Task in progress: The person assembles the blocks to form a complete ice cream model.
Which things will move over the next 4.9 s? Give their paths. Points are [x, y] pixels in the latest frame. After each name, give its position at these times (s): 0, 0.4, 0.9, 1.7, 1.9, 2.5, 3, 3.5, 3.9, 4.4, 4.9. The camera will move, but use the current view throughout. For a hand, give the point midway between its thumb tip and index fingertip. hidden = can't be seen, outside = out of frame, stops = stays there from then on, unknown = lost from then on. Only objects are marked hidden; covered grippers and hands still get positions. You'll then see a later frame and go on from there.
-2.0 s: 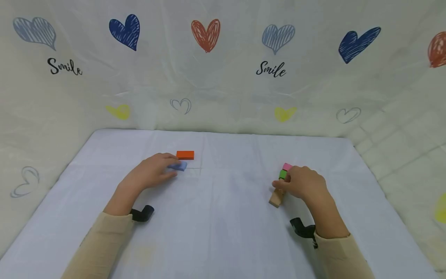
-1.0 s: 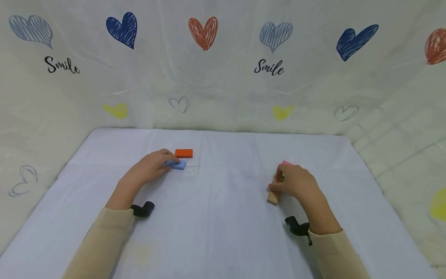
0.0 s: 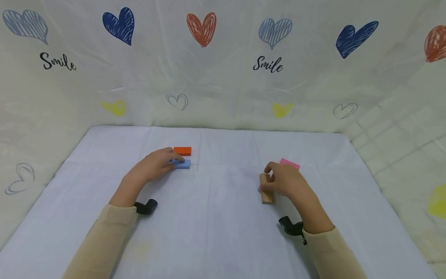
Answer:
light blue block: [181, 164] [183, 164] [188, 164] [197, 164] [198, 164] [203, 166] [206, 165] [208, 167] [210, 166] [211, 167] [215, 170]
long plain wooden block: [266, 189] [264, 190] [260, 191] [252, 191] [250, 191] [242, 192] [238, 192] [235, 191] [233, 191] stops
left hand: [184, 166] [185, 164] [189, 165] [198, 166] [200, 166] [205, 167] [209, 167] [210, 168] [213, 168] [213, 168] [218, 171]
right hand: [270, 182] [272, 191] [269, 195] [260, 196] [257, 195] [249, 194] [244, 194] [241, 193] [239, 193] stops

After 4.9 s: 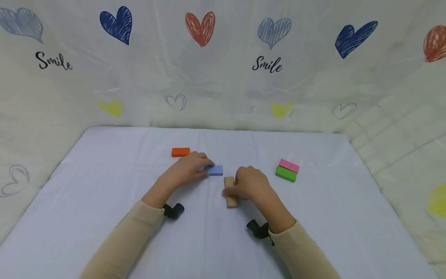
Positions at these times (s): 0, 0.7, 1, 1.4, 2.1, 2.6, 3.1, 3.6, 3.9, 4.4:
light blue block: [214, 170] [218, 172] [217, 172] [218, 172] [226, 173] stops
left hand: [217, 172] [221, 173] [215, 174] [216, 177] [222, 180] [224, 181] [231, 189] [236, 197] stops
right hand: [237, 193] [237, 182] [231, 175] [236, 176] [241, 178] [244, 179] [255, 170] [287, 164] [293, 170] [292, 173]

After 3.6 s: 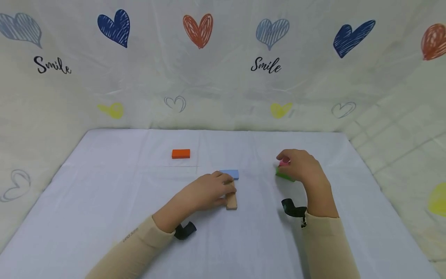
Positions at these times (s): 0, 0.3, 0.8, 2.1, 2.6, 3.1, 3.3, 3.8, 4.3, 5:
green block: [284, 175] [285, 174] [283, 173] [263, 171] [257, 169] [253, 168] [249, 165] [243, 164] [238, 165] [235, 165]
right hand: [286, 164] [293, 170] [291, 173] [272, 171] [266, 171] [262, 169] [257, 166] [251, 164] [245, 165] [243, 166]

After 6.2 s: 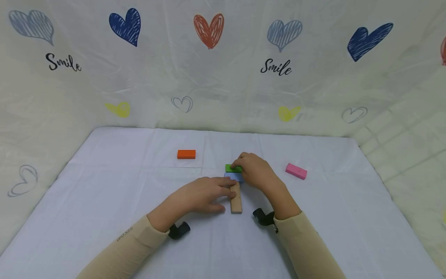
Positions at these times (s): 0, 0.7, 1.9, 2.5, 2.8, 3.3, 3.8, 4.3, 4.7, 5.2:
orange block: [186, 154] [186, 154] [186, 154] [186, 154] [186, 154] [186, 154] [187, 154] [189, 154] [194, 155] [195, 155]
left hand: [235, 203] [234, 203] [234, 202] [235, 201] [221, 177] [194, 159] [187, 157] [190, 155] [195, 156] [197, 156]

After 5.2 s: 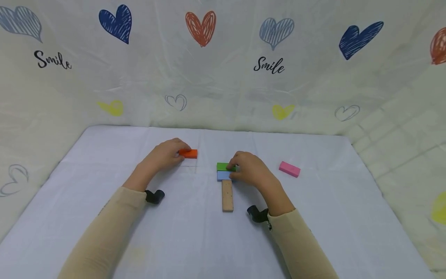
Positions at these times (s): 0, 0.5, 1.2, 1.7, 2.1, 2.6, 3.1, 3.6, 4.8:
orange block: [189, 153] [187, 153] [194, 155] [196, 155] [198, 155] [203, 155] [207, 157] [213, 158] [222, 159]
left hand: [191, 155] [190, 153] [196, 155] [199, 155] [201, 155] [206, 155] [211, 158] [216, 159] [223, 161]

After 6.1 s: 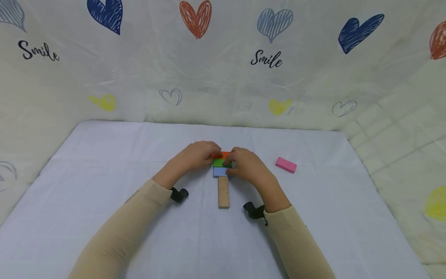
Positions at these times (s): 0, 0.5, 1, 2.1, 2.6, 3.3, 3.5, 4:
pink block: [286, 164] [286, 164] [286, 164] [286, 164] [286, 166] [282, 164] [279, 163] [270, 162]
left hand: [222, 157] [218, 171] [221, 173] [224, 178] stops
right hand: [231, 171] [231, 171] [236, 164] [295, 159] [293, 162] [288, 163] [285, 162] [277, 160]

